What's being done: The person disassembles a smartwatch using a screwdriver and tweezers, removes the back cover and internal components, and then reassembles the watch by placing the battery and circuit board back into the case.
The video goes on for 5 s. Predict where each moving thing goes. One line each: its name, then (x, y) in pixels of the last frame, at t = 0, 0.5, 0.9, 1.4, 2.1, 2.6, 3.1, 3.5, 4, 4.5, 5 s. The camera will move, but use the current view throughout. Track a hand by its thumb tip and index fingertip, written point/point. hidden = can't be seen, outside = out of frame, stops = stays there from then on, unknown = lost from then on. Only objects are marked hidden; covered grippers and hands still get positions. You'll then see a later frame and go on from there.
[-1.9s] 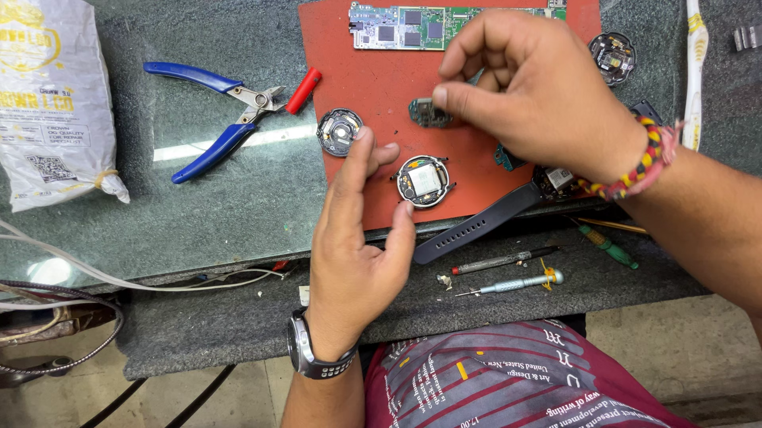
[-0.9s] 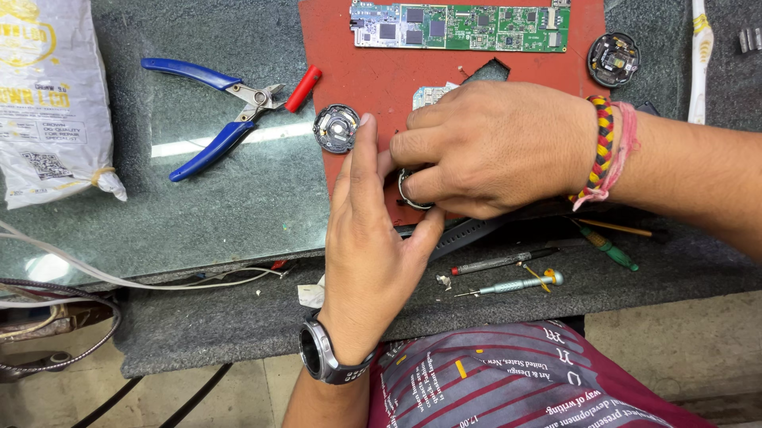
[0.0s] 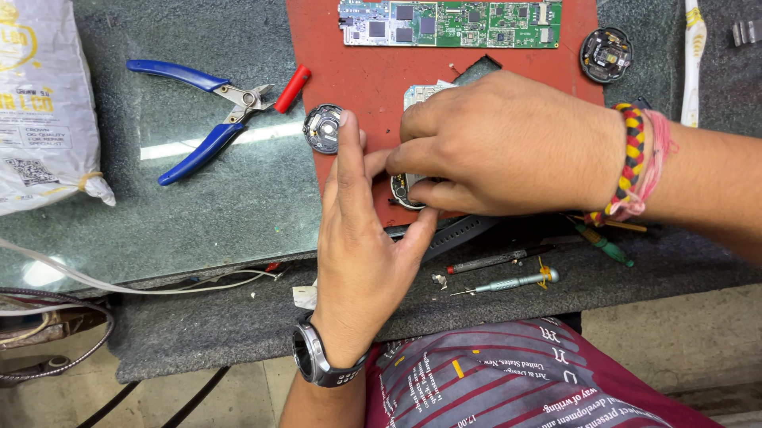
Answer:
silver watch battery: (416, 183) (450, 148) (645, 175) (571, 265) (657, 165) (648, 154) stops
black smartwatch with strap: (551, 180) (551, 180) (551, 180) (567, 179) (567, 180) (565, 180) (563, 180) (552, 187) (550, 188) stops
left hand: (434, 208)/(341, 115) (431, 205)/(348, 116) (465, 219)/(452, 172) (556, 217)/(551, 166) (543, 217)/(548, 178) (546, 215)/(547, 182) (550, 221)/(548, 189) (545, 223)/(542, 196) (546, 227)/(540, 190) (540, 227)/(525, 165) (536, 229)/(527, 171)
right hand: (424, 195)/(387, 166) (474, 165)/(466, 138) (660, 172)/(655, 156) (577, 276)/(575, 263) (665, 182)/(677, 169) (649, 220)/(657, 206) (622, 240)/(610, 205) (629, 244)/(621, 220) (590, 270)/(593, 239) (598, 244)/(607, 222) (575, 259)/(577, 235)

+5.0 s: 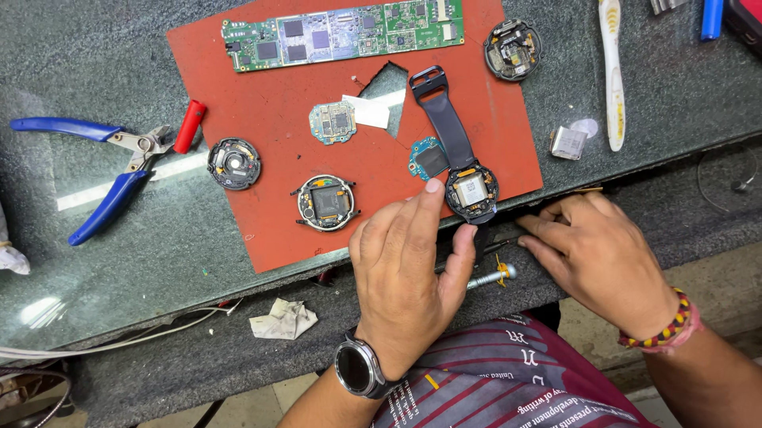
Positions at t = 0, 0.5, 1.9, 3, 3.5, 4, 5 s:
flat metal blade: hidden hidden (490, 206) (570, 118) stops
left hand: (466, 233)/(432, 182) (491, 229)/(428, 172) (470, 218)/(458, 172) (452, 213)/(455, 189) (457, 227)/(457, 198) (476, 213)/(467, 186) (474, 211)/(459, 182)
right hand: (528, 248)/(526, 223) (558, 229)/(562, 212) (507, 208)/(517, 210) (565, 145)/(573, 140) (537, 182)/(557, 145) (486, 223)/(496, 178) (482, 220)/(491, 179)

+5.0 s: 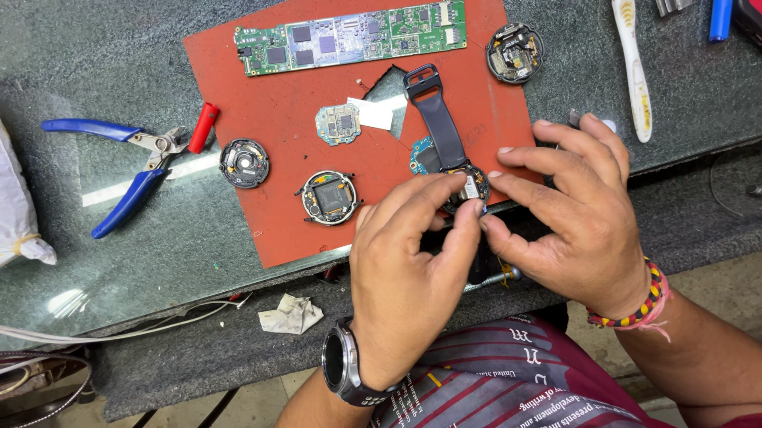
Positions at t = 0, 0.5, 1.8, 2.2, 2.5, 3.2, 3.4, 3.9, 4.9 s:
silver watch battery: (562, 146) (562, 146) (562, 146) (562, 146) (562, 146) (562, 146) (562, 146) (567, 152) (485, 243)
silver watch battery: (469, 187) (462, 177) (250, 216) (260, 229) stops
left hand: (475, 213)/(460, 184) (460, 190)/(449, 165) (231, 216)/(222, 211) (256, 240)/(241, 239) (381, 271)/(364, 266) (466, 263)/(464, 236) (464, 262)/(463, 235) (467, 269)/(466, 247) (472, 249)/(473, 234)
right hand: (487, 222)/(495, 181) (486, 226)/(496, 184) (490, 214)/(475, 195) (491, 207)/(473, 183) (490, 211)/(470, 195) (560, 182)/(568, 153) (588, 175)/(602, 152) (566, 173)/(592, 141) (489, 273)/(501, 257)

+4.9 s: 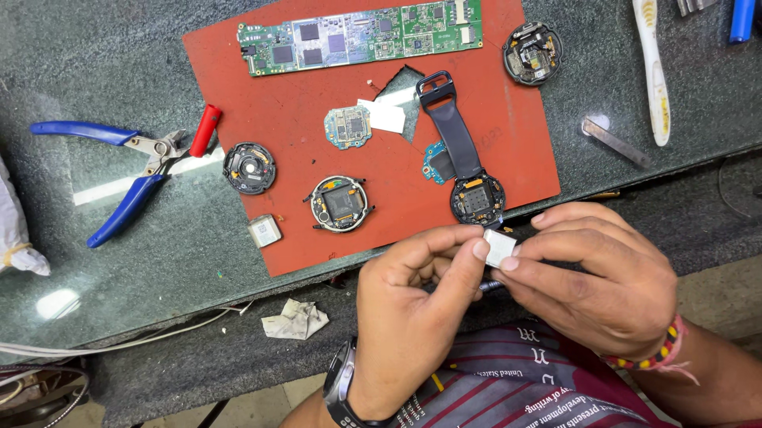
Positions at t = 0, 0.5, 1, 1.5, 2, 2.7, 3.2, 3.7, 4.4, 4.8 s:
silver watch battery: (498, 248) (482, 209) (483, 193) (486, 187) (483, 187) (479, 194) stops
left hand: (482, 253)/(482, 236) (477, 224)/(460, 204) (485, 206)/(471, 186) (489, 205)/(477, 185) (487, 208)/(474, 183) (486, 224)/(472, 183) (491, 225)/(479, 182) (483, 221)/(477, 179) (484, 224)/(473, 183) (486, 227)/(473, 189)
right hand: (499, 277)/(513, 262) (498, 254)/(516, 238) (514, 236)/(530, 219) (511, 235)/(524, 221) (545, 211)/(522, 182) (523, 201)/(506, 180) (513, 204)/(500, 177) (519, 209)/(509, 182) stops

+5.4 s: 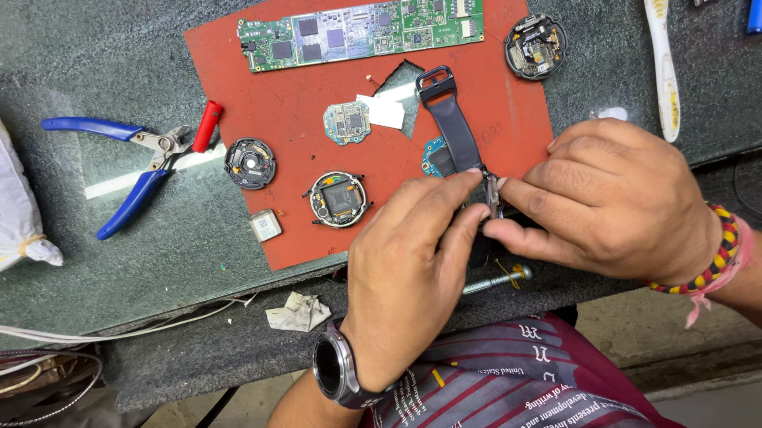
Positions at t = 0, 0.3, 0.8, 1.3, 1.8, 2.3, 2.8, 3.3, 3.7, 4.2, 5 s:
silver watch battery: (491, 196) (486, 187) (483, 186) (486, 182) (483, 174) (488, 195) (480, 197) stops
left hand: (482, 210)/(473, 176) (473, 194)/(467, 172) (473, 181)/(466, 170) (470, 181)/(467, 168) (469, 181)/(462, 169) (467, 181)/(462, 167) (464, 192)/(462, 171) (475, 224)/(468, 186) (483, 228)/(468, 192) (479, 227)/(490, 189) (482, 227)/(466, 190)
right hand: (497, 225)/(508, 183) (493, 211)/(513, 185) (491, 204)/(502, 172) (484, 206)/(502, 183) (488, 196)/(506, 177) (496, 218)/(504, 200) (502, 220)/(495, 196) (503, 226)/(503, 202) (517, 221)/(517, 207) (515, 217)/(512, 200) (512, 219)/(513, 202)

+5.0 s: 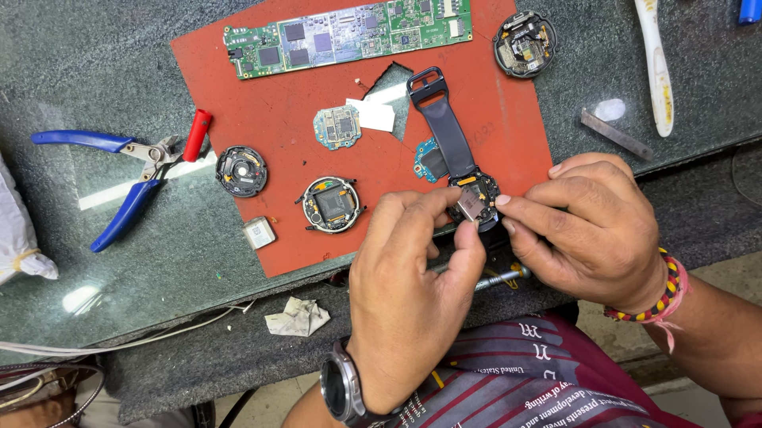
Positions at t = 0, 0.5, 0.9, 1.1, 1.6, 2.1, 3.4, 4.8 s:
flat metal blade: (616, 134) (616, 134) (616, 134) (616, 134) (610, 135) (595, 158) (509, 190) hidden
right hand: (506, 219)/(505, 202) (507, 217)/(505, 199) (506, 218)/(505, 200) (505, 218)/(504, 201) (612, 168)/(619, 143) (604, 197)/(607, 167) (521, 191)/(523, 169) (579, 242)/(534, 190)

